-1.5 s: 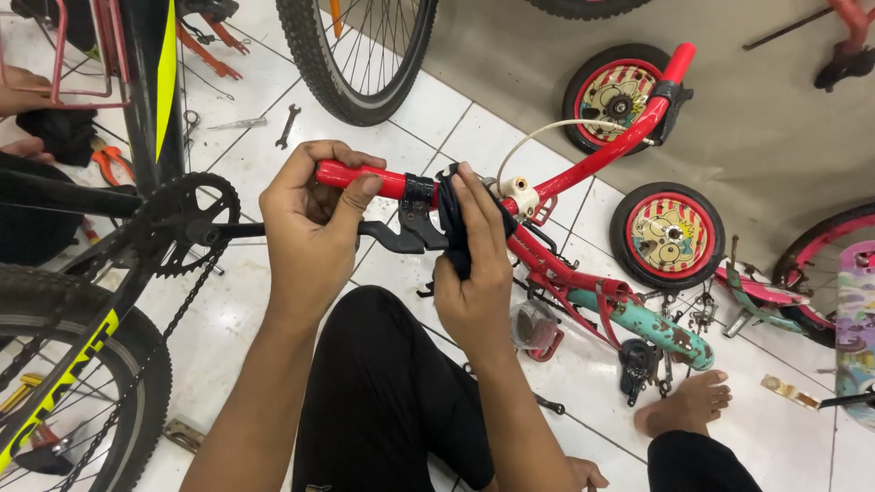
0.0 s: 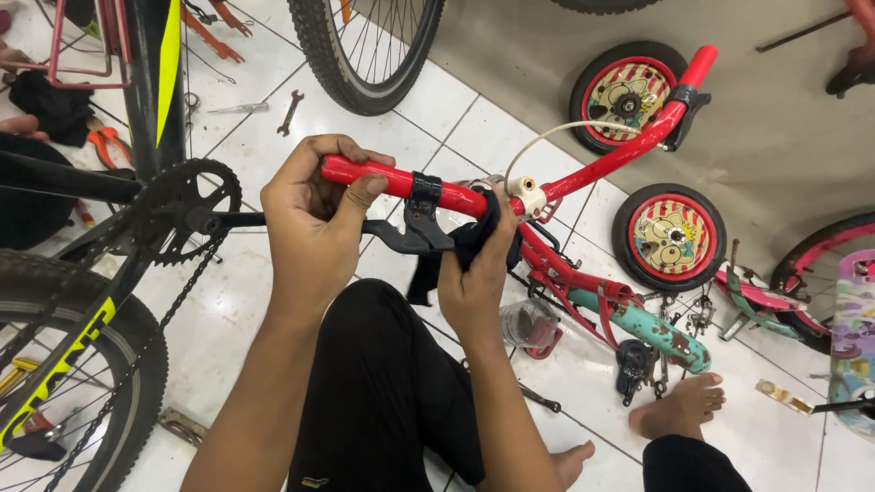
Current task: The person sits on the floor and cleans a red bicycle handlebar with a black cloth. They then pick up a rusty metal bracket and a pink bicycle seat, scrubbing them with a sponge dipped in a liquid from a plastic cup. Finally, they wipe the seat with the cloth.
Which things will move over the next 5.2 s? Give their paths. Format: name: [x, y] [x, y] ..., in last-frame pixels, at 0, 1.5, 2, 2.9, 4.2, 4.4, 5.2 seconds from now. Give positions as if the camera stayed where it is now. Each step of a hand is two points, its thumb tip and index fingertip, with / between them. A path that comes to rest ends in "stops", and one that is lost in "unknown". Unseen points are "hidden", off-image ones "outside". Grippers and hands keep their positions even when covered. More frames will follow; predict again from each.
red bicycle handlebar: [526, 200] [490, 189] [499, 186] [503, 187] [505, 187] [503, 187] [493, 185]
black cloth: [468, 243] [514, 227] [457, 202] [453, 196] [347, 145] [365, 147] [375, 159]
left hand: [386, 166]/[367, 165] [370, 161]/[354, 150] [329, 152]/[350, 114] [329, 151]/[352, 119] [284, 177]/[348, 134] [275, 180]/[336, 125] [323, 179]/[340, 118]
right hand: [454, 241]/[493, 189] [522, 226]/[498, 173] [433, 213]/[407, 186] [430, 198]/[413, 168] [340, 177]/[316, 144] [349, 170]/[328, 141] [370, 175]/[354, 148]

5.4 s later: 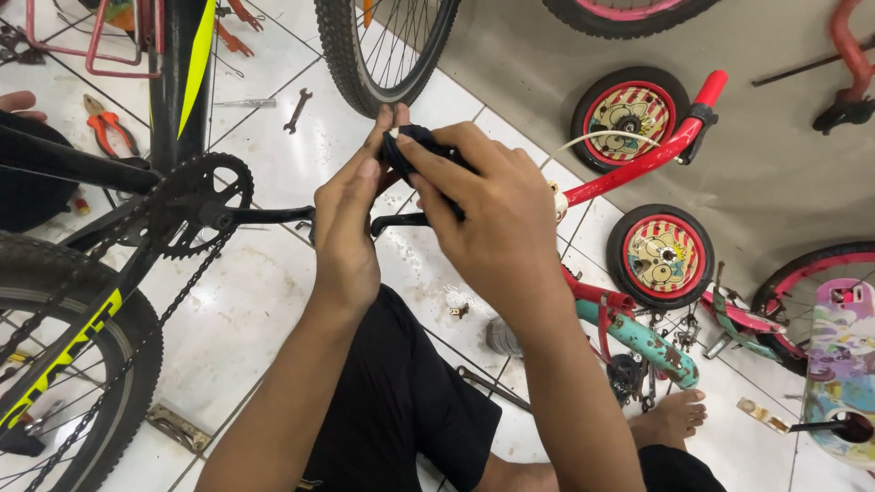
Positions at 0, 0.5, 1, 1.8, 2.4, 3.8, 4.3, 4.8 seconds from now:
red bicycle handlebar: [550, 205] [554, 208] [564, 211] [561, 206] [568, 208] [579, 215] [556, 210] [544, 211]
black cloth: [421, 157] [467, 167] [519, 206] [476, 243] [473, 232] [519, 248] [554, 246] [547, 237]
left hand: [370, 170]/[394, 111] [403, 168]/[403, 111] [368, 148]/[432, 103] [341, 126]/[427, 122] [296, 135]/[423, 111] [398, 201]/[468, 136] [532, 223]/[535, 220] [517, 212]/[510, 210]
right hand: [417, 181]/[399, 141] [465, 196]/[445, 148] [436, 245]/[448, 198] [415, 272]/[435, 208] [410, 284]/[404, 208] [524, 245]/[543, 208] [579, 225]/[588, 189] [571, 235]/[563, 193]

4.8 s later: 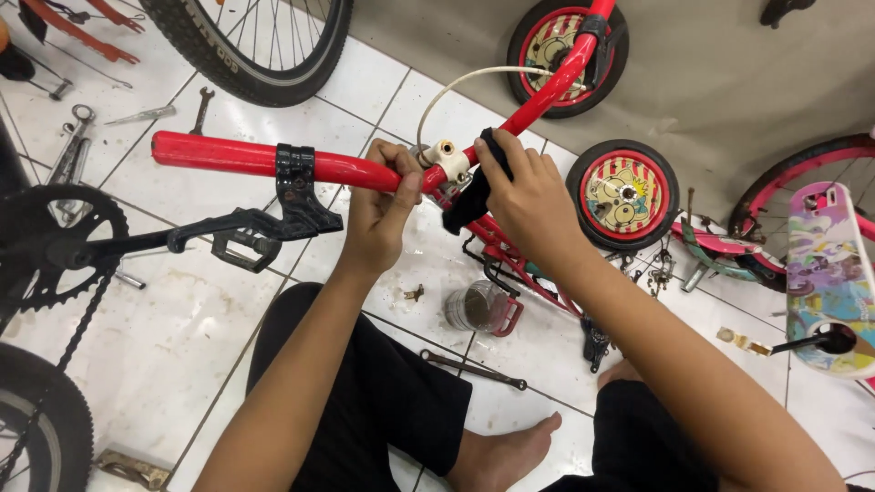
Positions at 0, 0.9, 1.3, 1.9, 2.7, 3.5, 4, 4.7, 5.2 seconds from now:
black cloth: [474, 189] [503, 158] [497, 171] [507, 148] [509, 150] [460, 210] [437, 210] [565, 93] [555, 114]
left hand: [418, 174]/[414, 173] [413, 160]/[414, 175] [411, 159]/[412, 173] [405, 152]/[408, 171] [412, 154]/[415, 172] stops
right hand: [499, 180]/[477, 139] [514, 162]/[488, 132] [514, 166]/[484, 134] [506, 147]/[490, 123] [520, 146]/[496, 117] [469, 178]/[454, 166] [437, 189]/[426, 164] [542, 115]/[540, 78] [585, 82]/[579, 43]

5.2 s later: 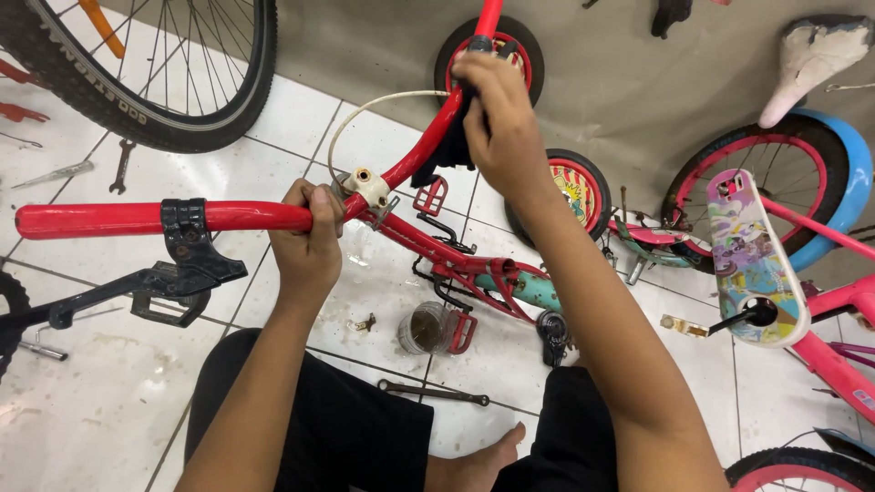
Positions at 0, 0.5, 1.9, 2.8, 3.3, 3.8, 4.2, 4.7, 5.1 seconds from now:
red bicycle handlebar: [368, 190] [366, 192] [349, 196] [352, 196] [350, 195] [358, 193] [353, 193] [350, 191] [353, 197]
black cloth: [451, 137] [439, 150] [367, 225] [358, 235] [350, 239] [365, 233] [384, 217] [398, 213] [481, 201]
left hand: [326, 191]/[329, 212] [324, 191]/[335, 216] [311, 189]/[326, 211] [316, 193]/[323, 217] [324, 193]/[329, 212] [326, 193]/[332, 213] [320, 195]/[325, 214] [315, 192]/[323, 205] [306, 188]/[320, 213]
right hand: [472, 104]/[455, 72] [441, 116]/[410, 91] [355, 221]/[328, 204] [350, 212]/[335, 191] [342, 205]/[323, 192] [363, 200]/[345, 194] [395, 178]/[382, 171] [429, 176]/[426, 163] [521, 87]/[478, 96]

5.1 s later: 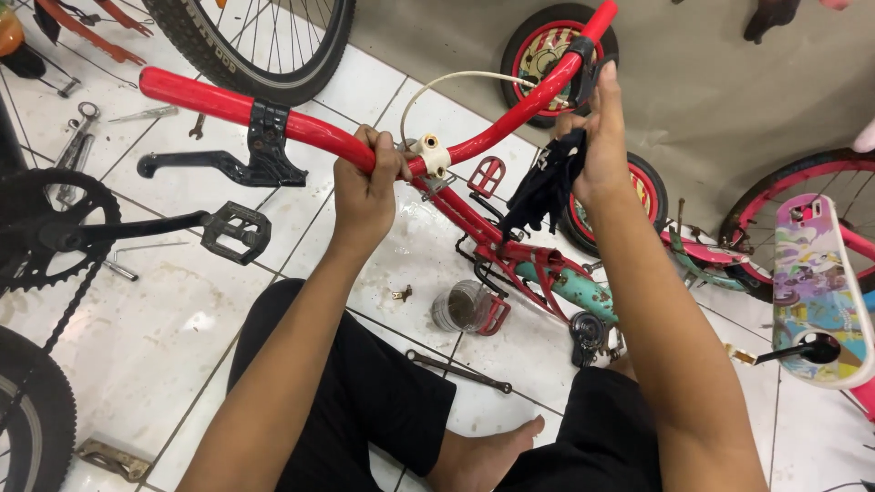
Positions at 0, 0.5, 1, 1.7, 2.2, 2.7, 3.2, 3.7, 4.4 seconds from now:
red bicycle handlebar: [431, 157] [430, 133] [429, 116] [420, 114] [414, 121] [426, 119] [417, 128] [415, 118] [424, 117]
black cloth: [547, 184] [542, 223] [537, 287] [559, 319] [492, 348] [551, 173] [412, 128] [407, 112] [437, 95]
left hand: [389, 140]/[397, 167] [400, 40]/[396, 76] [430, 8]/[423, 34] [427, 113]/[405, 33] [465, 182]/[431, 191] [431, 164]/[421, 178] [427, 182]/[421, 177] [438, 186]/[430, 174] [430, 171]/[426, 178]
right hand: [618, 74]/[564, 79] [626, 138]/[595, 154] [643, 215]/[580, 215] [540, 273]/[549, 297] [472, 325]/[484, 339] [608, 150]/[613, 113] [392, 135]/[394, 108] [402, 134]/[401, 96] [445, 83]/[435, 52]

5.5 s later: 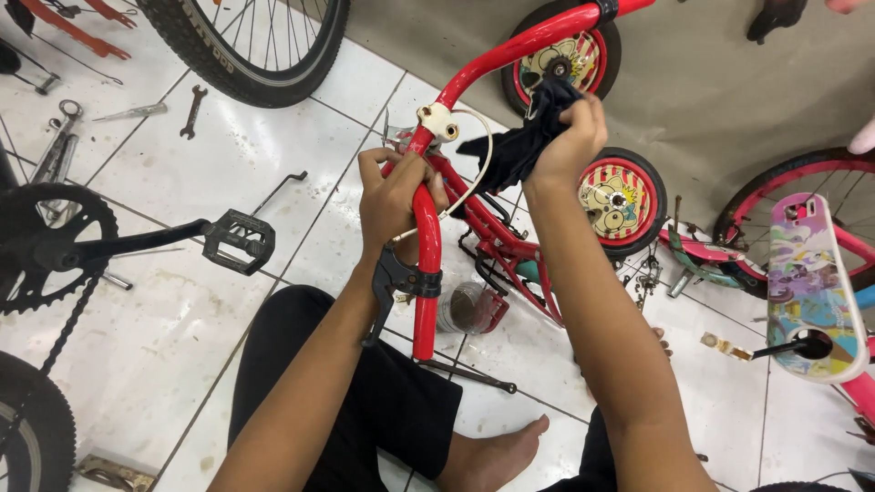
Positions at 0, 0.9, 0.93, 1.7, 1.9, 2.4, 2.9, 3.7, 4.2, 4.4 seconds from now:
red bicycle handlebar: [435, 123] [441, 123] [441, 127] [445, 123] [449, 125] stops
black cloth: [526, 139] [447, 162] [446, 166] [439, 182] [451, 173] [482, 193] [567, 259] [526, 351] [553, 364] [563, 358]
left hand: [436, 180]/[435, 185] [443, 172]/[435, 191] [443, 173]/[435, 191] [452, 178]/[439, 189] [457, 181]/[444, 188] [370, 227]/[407, 184] [497, 378]/[523, 362] [547, 366]/[532, 350] [547, 393]/[549, 344] [557, 390]/[556, 334]
right hand: [569, 117]/[563, 89] [453, 136]/[458, 137] [452, 135]/[458, 138] [448, 157]/[453, 159] [461, 143]/[466, 139] [487, 162]/[486, 149] [571, 239]/[557, 227] [535, 351]/[531, 333] [604, 279]/[617, 270] [594, 285]/[608, 271]

